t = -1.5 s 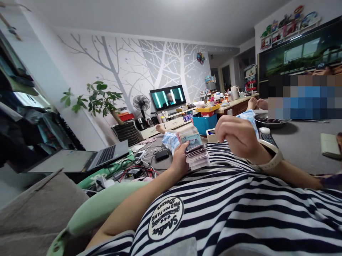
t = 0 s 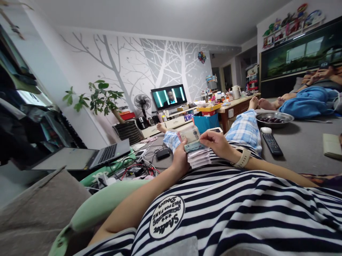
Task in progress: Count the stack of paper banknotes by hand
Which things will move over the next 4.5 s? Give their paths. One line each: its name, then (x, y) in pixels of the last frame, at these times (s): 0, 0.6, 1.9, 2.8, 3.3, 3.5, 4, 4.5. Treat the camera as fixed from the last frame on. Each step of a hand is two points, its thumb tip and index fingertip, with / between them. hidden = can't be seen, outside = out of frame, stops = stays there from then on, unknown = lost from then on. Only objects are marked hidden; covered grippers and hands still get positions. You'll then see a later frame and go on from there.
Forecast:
right hand: (200, 141)/(200, 142) (201, 139)/(202, 145) (201, 136)/(206, 140) (202, 135)/(203, 140) (203, 134)/(202, 143) (200, 137)/(205, 144) (200, 135)/(207, 141) (202, 134)/(206, 139)

